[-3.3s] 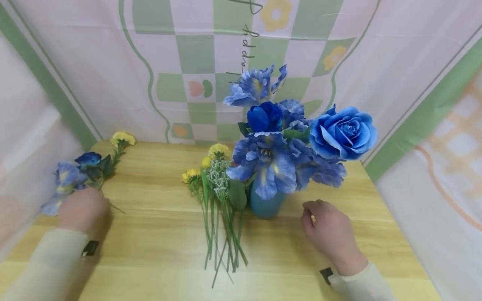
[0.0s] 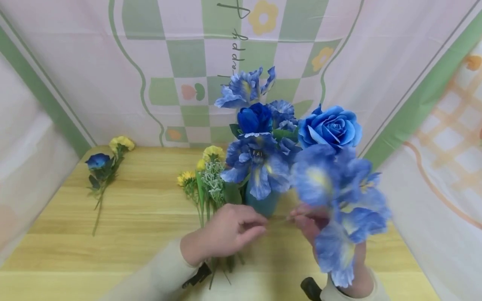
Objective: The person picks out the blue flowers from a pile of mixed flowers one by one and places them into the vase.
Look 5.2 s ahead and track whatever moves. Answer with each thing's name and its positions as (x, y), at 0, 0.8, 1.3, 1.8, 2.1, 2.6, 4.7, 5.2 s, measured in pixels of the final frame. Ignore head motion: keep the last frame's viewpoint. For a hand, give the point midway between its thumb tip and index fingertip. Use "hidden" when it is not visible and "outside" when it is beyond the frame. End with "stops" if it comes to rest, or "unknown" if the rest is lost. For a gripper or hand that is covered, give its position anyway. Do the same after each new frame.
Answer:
blue iris: (340, 205) (398, 196) (314, 179) (266, 169) (257, 161) (249, 150) (260, 162) (260, 162)
yellow carnation: (121, 146) (121, 146) (121, 146) (121, 146) (121, 146) (121, 146) (121, 146) (134, 147)
left hand: (275, 224) (267, 175) (267, 178) unknown
right hand: (306, 210) (338, 179) unknown

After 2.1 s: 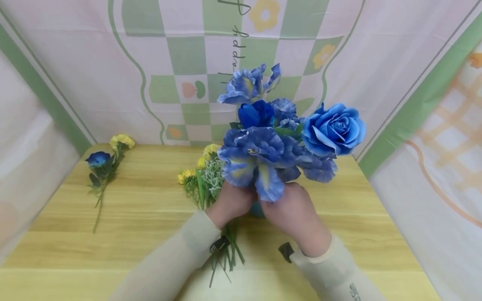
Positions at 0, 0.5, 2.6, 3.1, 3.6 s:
blue iris: (258, 161) (249, 149) (260, 161) stops
yellow carnation: (121, 145) (121, 145) (121, 145) (134, 146) (142, 146)
right hand: (275, 187) (268, 184) (296, 216) stops

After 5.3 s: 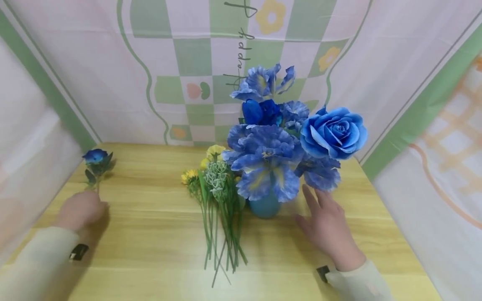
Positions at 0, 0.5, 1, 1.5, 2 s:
dark blue rose with leaves: hidden hidden (113, 151) (162, 128) (323, 243)
right hand: (310, 200) (309, 203) (309, 205) (283, 232) (263, 255)

